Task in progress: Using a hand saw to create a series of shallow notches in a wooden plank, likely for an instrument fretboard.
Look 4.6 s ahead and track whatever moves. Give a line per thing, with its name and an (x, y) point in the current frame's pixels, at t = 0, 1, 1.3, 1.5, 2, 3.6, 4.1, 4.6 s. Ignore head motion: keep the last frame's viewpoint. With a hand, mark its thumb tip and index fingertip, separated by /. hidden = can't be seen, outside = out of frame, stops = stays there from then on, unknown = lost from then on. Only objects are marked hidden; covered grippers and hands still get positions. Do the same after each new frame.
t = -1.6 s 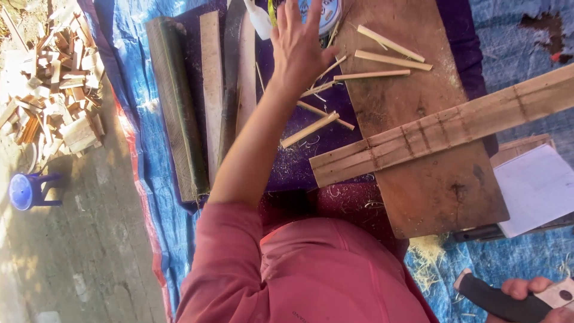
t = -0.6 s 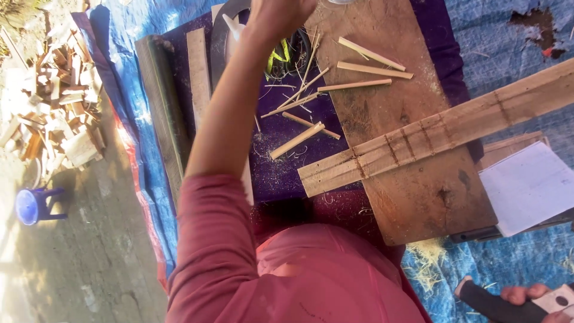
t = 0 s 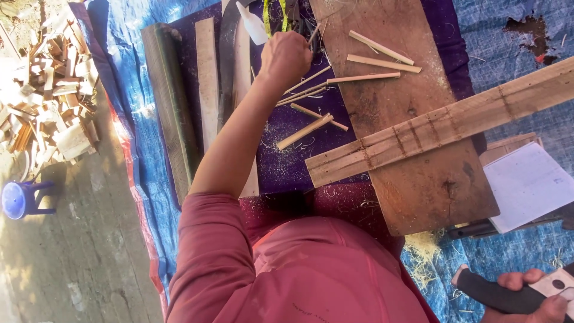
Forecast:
hand saw with black handle: (556, 285) (556, 287) (557, 285) (553, 280) (549, 279) (553, 304) stops
thin bamboo sliver: (315, 33) (327, 45) hidden hidden hidden hidden (423, 251) hidden
left hand: (301, 51)/(304, 65) (309, 46)/(314, 47) (296, 39)/(299, 52) (294, 62)/(295, 68) (276, 59)/(280, 73) (331, 89)/(333, 84) (408, 235)/(422, 233) (257, 150)/(254, 159)
right hand: (554, 300)/(550, 283) (552, 297)/(561, 287) (561, 291)/(559, 281) (548, 289)/(565, 279) (547, 288)/(563, 281) outside/(558, 295) unknown

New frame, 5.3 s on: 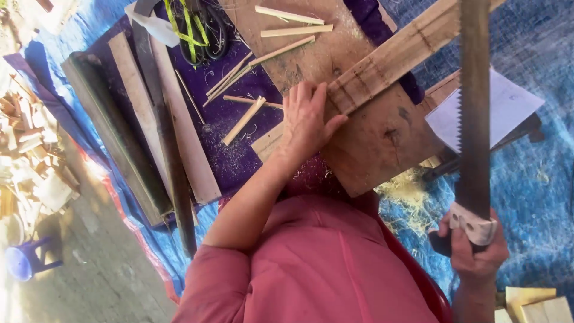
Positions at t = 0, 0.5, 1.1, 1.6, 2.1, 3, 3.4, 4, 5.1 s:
hand saw with black handle: (474, 126) (430, 109) (417, 95) (416, 95) (421, 111) (421, 104) (418, 88) (421, 102) (533, 133)
long notched wooden plank: (381, 67) (401, 52) (393, 54) (394, 63) (387, 67) (388, 69) (388, 64) (388, 69) (383, 80)
left hand: (344, 118)/(325, 88) (390, 63)/(373, 53) (385, 59)/(373, 53) (386, 57)/(376, 52) (401, 79)/(381, 34) (404, 79)/(384, 39) (406, 79)/(384, 42) (404, 82)/(383, 40) (386, 103)/(371, 56)
right hand: (453, 225)/(464, 209) (433, 220)/(445, 199) (436, 190)/(448, 166) (425, 184)/(437, 160) (431, 220)/(448, 193) (433, 201)/(448, 173) (424, 169)/(437, 143) (428, 185)/(444, 156) (483, 233)/(483, 229)

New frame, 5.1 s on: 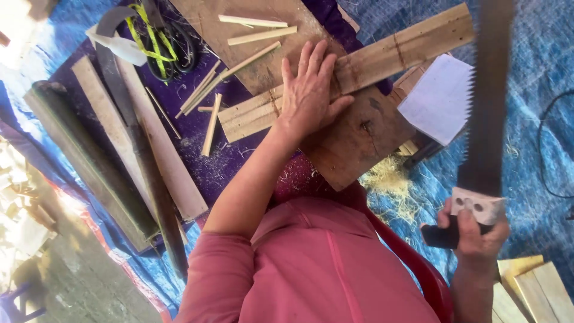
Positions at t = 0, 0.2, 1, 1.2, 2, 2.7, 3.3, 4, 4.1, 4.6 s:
hand saw with black handle: (487, 108) (437, 104) (413, 98) (397, 98) (395, 110) (385, 87) (383, 82) (390, 93) (396, 108) (388, 103)
long notched wooden plank: (345, 74) (348, 73) (350, 77) (369, 62) (360, 62) (360, 62) stops
left hand: (353, 97)/(333, 55) (367, 86)/(345, 56) (339, 111)/(320, 64) (366, 90)/(341, 53) (352, 64)/(340, 56) (351, 63)/(339, 57) (352, 61)/(341, 52) (352, 62)/(338, 57) stops
right hand: (460, 207)/(460, 203) (431, 203)/(433, 202) (417, 200)/(418, 190) (413, 200)/(419, 178) (418, 218)/(421, 198) (399, 162)/(405, 138) (393, 151)/(400, 128) (406, 173)/(417, 150) (415, 212)/(421, 196) (406, 191)/(411, 172)

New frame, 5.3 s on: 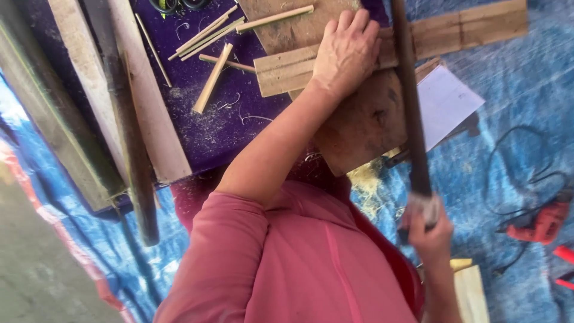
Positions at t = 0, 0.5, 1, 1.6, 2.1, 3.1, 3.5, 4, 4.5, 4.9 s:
hand saw with black handle: (411, 108) (417, 127) (558, 120) outside (419, 99) (394, 108) (394, 101) (393, 97) (394, 97) (394, 87)
long notched wooden plank: (387, 48) (391, 46) (410, 30) (408, 58) (383, 56) (376, 55) (376, 54) (371, 51) (372, 51) (376, 49)
left hand: (377, 42)/(370, 36) (373, 37)/(371, 34) (370, 56)/(376, 25) (360, 78)/(385, 46) (335, 72)/(345, 42) (383, 71)/(367, 33) (386, 69)/(368, 29) (380, 67)/(362, 32) (382, 68)/(363, 30) (382, 67)/(364, 27)
right hand: (417, 207)/(417, 204) (418, 229)/(409, 236) (475, 215)/(466, 202) (501, 223)/(467, 211) (410, 213)/(421, 194) (403, 213)/(417, 190) (400, 203)/(412, 181) (403, 201)/(413, 177) (400, 188)/(411, 163) (395, 157)/(405, 132)

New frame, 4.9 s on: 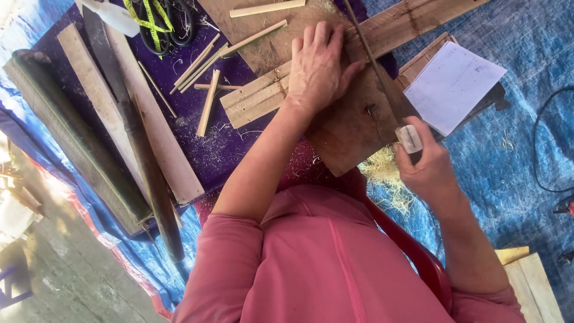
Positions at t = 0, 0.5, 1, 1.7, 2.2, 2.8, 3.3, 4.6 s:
hand saw with black handle: (381, 79) (548, 121) (552, 89) (408, 91) (393, 79) (391, 74) (395, 79) (399, 93)
long notched wooden plank: (354, 47) (351, 49) (375, 45) (319, 78) stops
left hand: (364, 62)/(339, 28) (355, 74)/(338, 33) (358, 72)/(351, 27) (374, 56)/(354, 29) (367, 55)/(353, 36) (363, 45)/(354, 35) (360, 46)/(354, 37) (358, 52)/(353, 40)
right hand: (395, 149)/(402, 122) (485, 217)/(487, 214) (467, 196)/(466, 196) (421, 203)/(433, 179) (409, 165)/(420, 134) (402, 143)/(409, 119) (406, 150)/(417, 123) (410, 167)/(421, 140)

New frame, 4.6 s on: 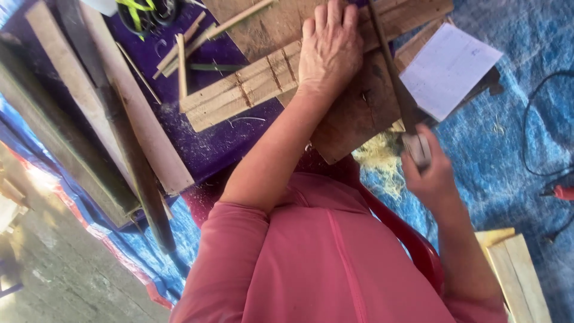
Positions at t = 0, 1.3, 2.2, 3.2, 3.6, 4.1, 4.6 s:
hand saw with black handle: (395, 79) (406, 105) (405, 136) (462, 72) (553, 104) (548, 118) (545, 98)
long notched wooden plank: (316, 58) (317, 56) (302, 58) (309, 58) (302, 60) (322, 57) (326, 61)
left hand: (353, 35)/(349, 22) (351, 31)/(349, 22) (345, 33)/(341, 21) (345, 65)/(324, 14) (324, 79)/(308, 30) (339, 79)/(332, 28) (388, 91)/(379, 39)
right hand: (404, 156)/(416, 128) (421, 215)/(429, 191) (396, 160)/(405, 131) (442, 212)/(430, 210) (471, 189)/(467, 180) (471, 187)/(476, 175) (464, 183)/(464, 174)

